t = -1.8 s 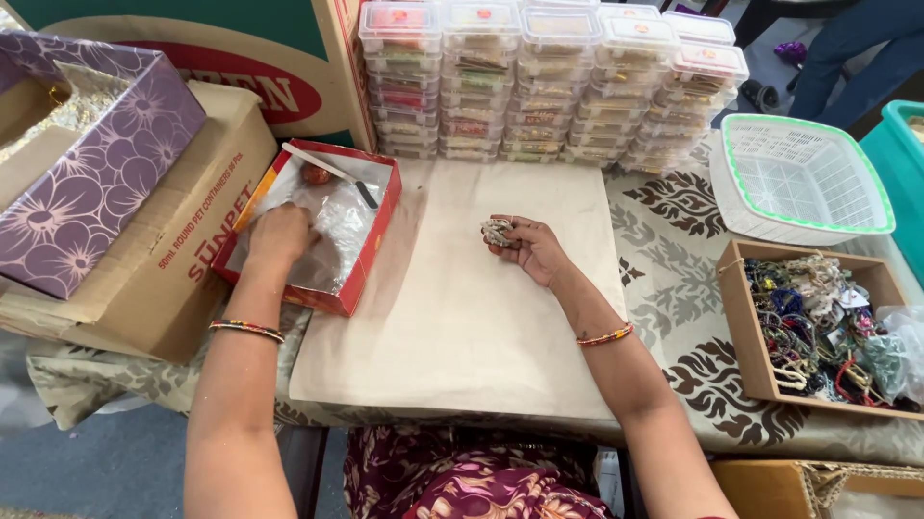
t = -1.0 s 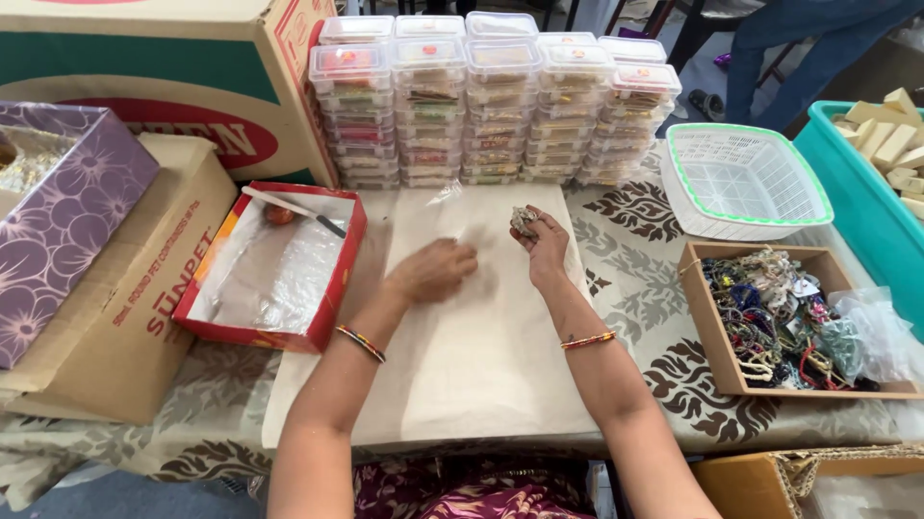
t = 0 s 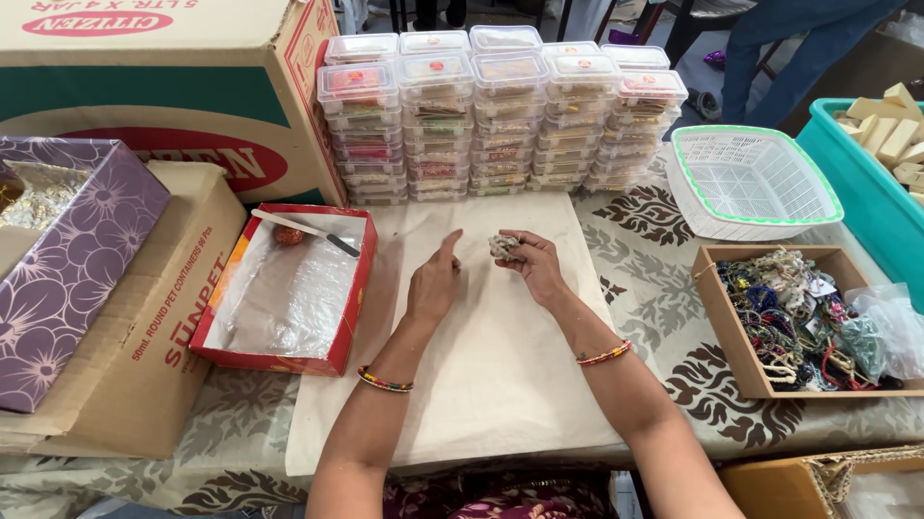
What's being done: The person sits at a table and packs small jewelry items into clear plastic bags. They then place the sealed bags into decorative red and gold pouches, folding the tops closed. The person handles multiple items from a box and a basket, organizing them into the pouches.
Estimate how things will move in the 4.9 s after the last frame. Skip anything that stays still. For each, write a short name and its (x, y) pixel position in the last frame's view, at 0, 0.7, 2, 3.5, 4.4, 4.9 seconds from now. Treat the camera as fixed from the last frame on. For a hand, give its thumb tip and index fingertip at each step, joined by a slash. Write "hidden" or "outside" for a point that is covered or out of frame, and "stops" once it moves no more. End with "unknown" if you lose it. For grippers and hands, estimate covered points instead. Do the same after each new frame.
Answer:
beaded jewelry bundle: (502, 248) (493, 293) hidden hidden (467, 262) (471, 243)
small clear plastic bag: (429, 238) (450, 254) (464, 240) (454, 236) (457, 252) (466, 212)
left hand: (455, 271)/(459, 234) (452, 259)/(455, 253) (468, 291)/(477, 251) (465, 287)/(475, 250) (448, 253)/(429, 234) (466, 255)/(448, 226)
right hand: (514, 249)/(500, 234) (497, 281)/(476, 275) (483, 264)/(485, 256) (480, 290)/(474, 273) (478, 256)/(480, 252) (489, 187)/(492, 181)

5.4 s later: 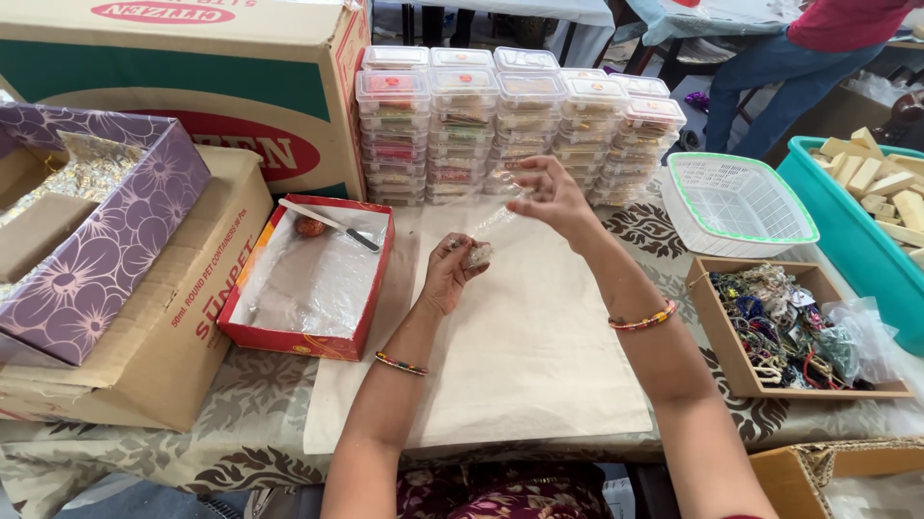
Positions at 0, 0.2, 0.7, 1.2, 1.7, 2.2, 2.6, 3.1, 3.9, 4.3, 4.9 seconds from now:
beaded jewelry bundle: (478, 255) (480, 262) (482, 267) (477, 270) (481, 270) (475, 277) (476, 273) (473, 255) (486, 293) stops
small clear plastic bag: (491, 221) (503, 239) (505, 256) (503, 260) (509, 265) (498, 268) (511, 270) (502, 254) (506, 284) stops
left hand: (465, 244)/(467, 242) (471, 248)/(474, 247) (477, 251)/(482, 253) (469, 248)/(482, 247) (472, 256)/(483, 256) (475, 260)/(485, 257) (471, 259)/(483, 254) (467, 261)/(476, 242) (477, 265)/(465, 264) (476, 284)/(473, 269) (496, 282)/(492, 274)
right hand: (510, 204)/(518, 174) (524, 214)/(541, 172) (530, 233)/(530, 216) (534, 250)/(531, 247) (531, 255)/(530, 248) (531, 258)/(527, 253) (542, 260)/(542, 257) (542, 253)/(543, 249) (533, 262)/(532, 252) (520, 280)/(532, 260) (535, 250)/(537, 232)

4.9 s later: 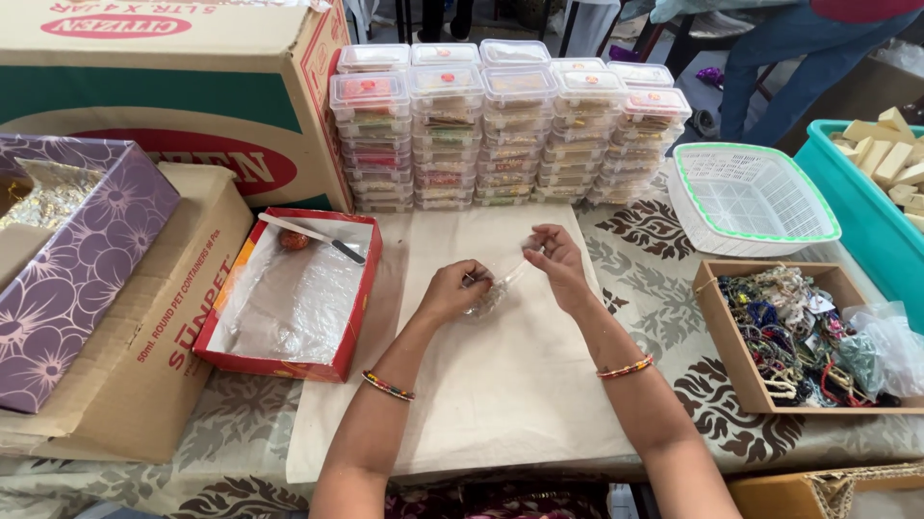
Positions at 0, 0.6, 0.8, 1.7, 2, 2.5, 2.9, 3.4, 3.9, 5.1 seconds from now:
beaded jewelry bundle: (481, 301) (494, 283) (499, 283) (497, 296) (494, 290) (489, 272) (483, 266) (494, 291) (489, 287) (485, 282)
small clear plastic bag: (495, 288) (494, 268) (495, 267) (492, 267) (493, 282) (489, 271) (485, 256) (494, 285) (489, 284) (483, 279)
left hand: (489, 285)/(485, 276) (485, 266)/(488, 265) (493, 274)/(490, 270) (489, 275)/(489, 273) (482, 273)/(484, 272) (468, 269)/(474, 267) (492, 274)/(483, 261) (488, 272)/(486, 269) (476, 273)/(479, 272) (422, 215)/(414, 192)
right hand: (528, 252)/(530, 232) (504, 269)/(505, 267) (507, 270)/(507, 266) (506, 271)/(501, 270) (510, 272)/(504, 267) (506, 281)/(496, 262) (506, 268)/(505, 270) (506, 270)/(505, 265) (508, 274)/(498, 272) (494, 279)/(490, 262)

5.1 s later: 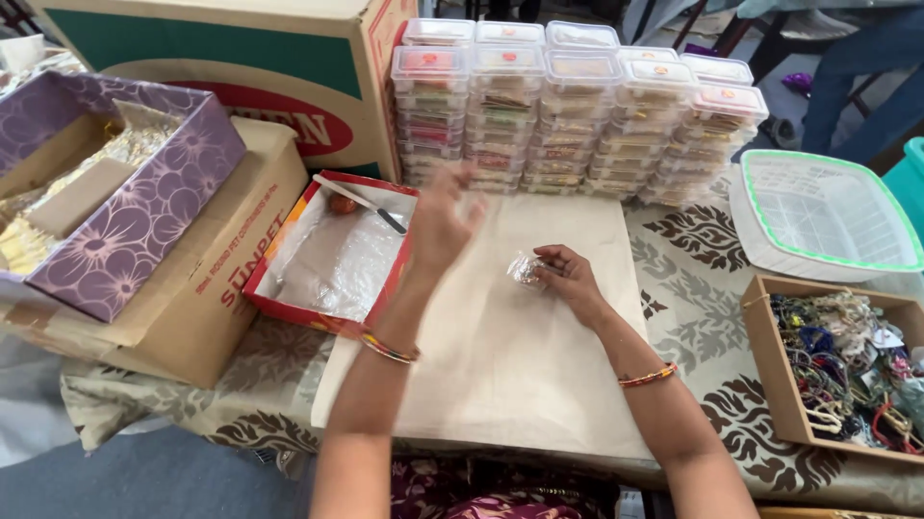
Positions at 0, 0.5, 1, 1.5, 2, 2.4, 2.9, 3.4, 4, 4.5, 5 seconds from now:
beaded jewelry bundle: (527, 272) (535, 277) (537, 276) (538, 274) (537, 274) (578, 247) (583, 247) (541, 275) hidden hidden hidden
small clear plastic bag: (525, 270) (532, 272) (535, 272) (537, 269) (535, 270) (578, 244) (580, 244) (540, 272) hidden hidden hidden
gold patterned sheer pouch: hidden hidden (133, 144) (112, 156) (89, 1) (499, 242) (527, 259) (521, 245) (528, 234) (544, 216) (572, 252)
left hand: (474, 196)/(470, 173) (99, 230)/(101, 205) (79, 170)/(61, 149) (79, 167)/(52, 165) (145, 52)/(161, 47) (535, 250)/(535, 247) (503, 302)/(510, 289) (513, 255)/(513, 245) (541, 286)/(563, 257) (552, 289)/(579, 268) (569, 326)/(613, 317)
right hand: (537, 271)/(535, 254) (541, 271)/(539, 258) (545, 270)/(541, 257) (545, 268)/(543, 255) (545, 268)/(542, 256) (586, 247)/(595, 237) (589, 249)/(597, 239) (546, 281)/(556, 269) (564, 268)/(564, 252) (572, 265)/(570, 251) (571, 253)/(561, 229)

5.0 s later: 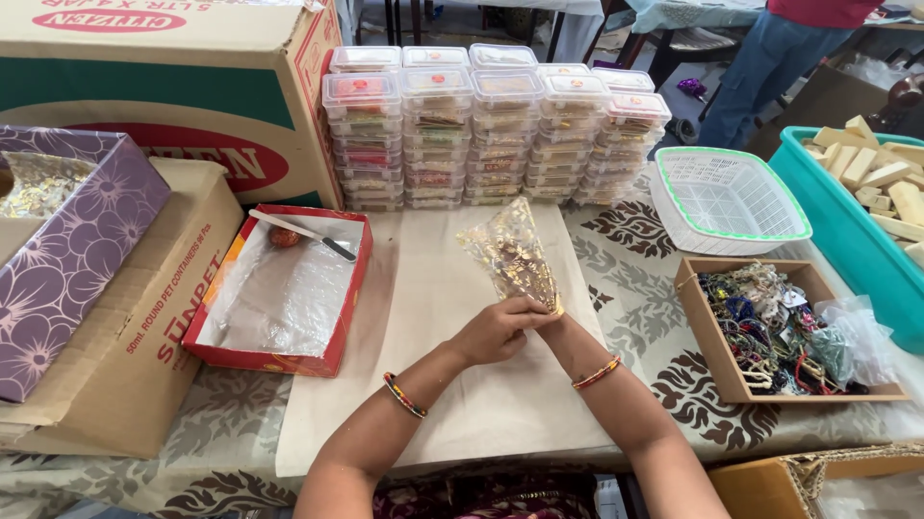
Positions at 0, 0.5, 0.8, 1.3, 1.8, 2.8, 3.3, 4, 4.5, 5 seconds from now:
gold patterned sheer pouch: (513, 259) (506, 268) (501, 267) (509, 272) (467, 240) (499, 253) (494, 255) (492, 304) (493, 277) (489, 287)
left hand: (519, 330)/(558, 316) (453, 251)/(448, 242) (474, 266)/(471, 254) (479, 264)/(474, 253) (444, 248)/(434, 239) (470, 278)/(467, 254) (459, 276)/(463, 262) (431, 314)/(461, 307) (455, 279)/(445, 270) (454, 293)/(454, 273)
right hand: (512, 260)/(500, 238) (513, 252)/(495, 235) (565, 257)/(541, 244) (521, 258)/(496, 248) (533, 255)/(527, 246) (516, 218)/(523, 205) (530, 257)/(530, 253) (536, 331)/(512, 307) (526, 275)/(528, 268) (524, 294)/(529, 272)

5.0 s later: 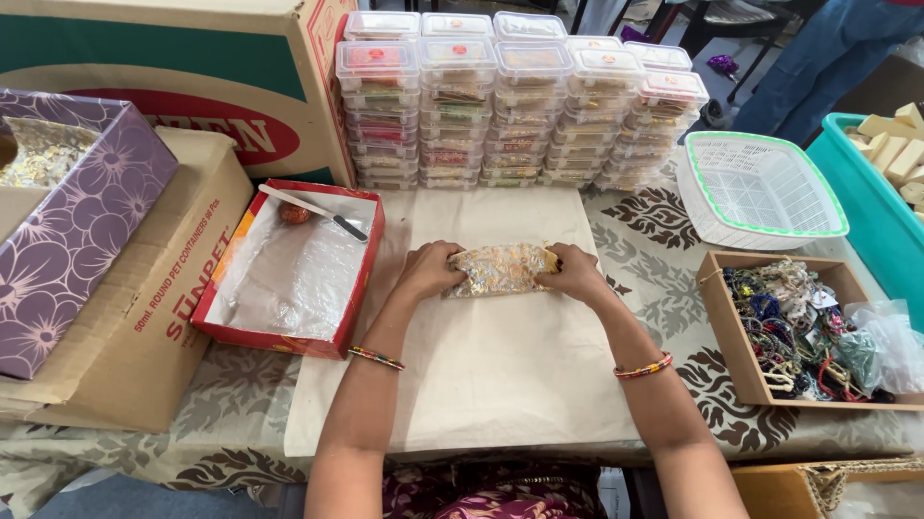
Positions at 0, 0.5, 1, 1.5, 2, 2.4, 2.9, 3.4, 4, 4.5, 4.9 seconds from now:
gold patterned sheer pouch: (500, 270) (513, 274) (503, 273) (496, 268) (496, 264) (498, 262) (500, 260) (496, 256) (499, 263) (504, 270) (526, 264)
left hand: (464, 275)/(465, 255) (470, 284)/(473, 276) (468, 280)/(476, 265) (462, 270)/(468, 269) (461, 272)/(468, 270) (460, 270)/(468, 267) (468, 281)/(464, 267) (461, 263)/(459, 258) (478, 276)/(476, 256) (478, 284)/(471, 265) (504, 299)/(513, 287)
right hand: (536, 279)/(542, 256) (579, 245)/(565, 243) (531, 284)/(523, 279) (518, 284)/(508, 269) (485, 274)/(489, 267) (492, 272)/(491, 267) (483, 285)/(486, 269) (489, 270)/(490, 261) (495, 281)/(504, 256) (532, 274)/(523, 259) (547, 243)/(552, 215)

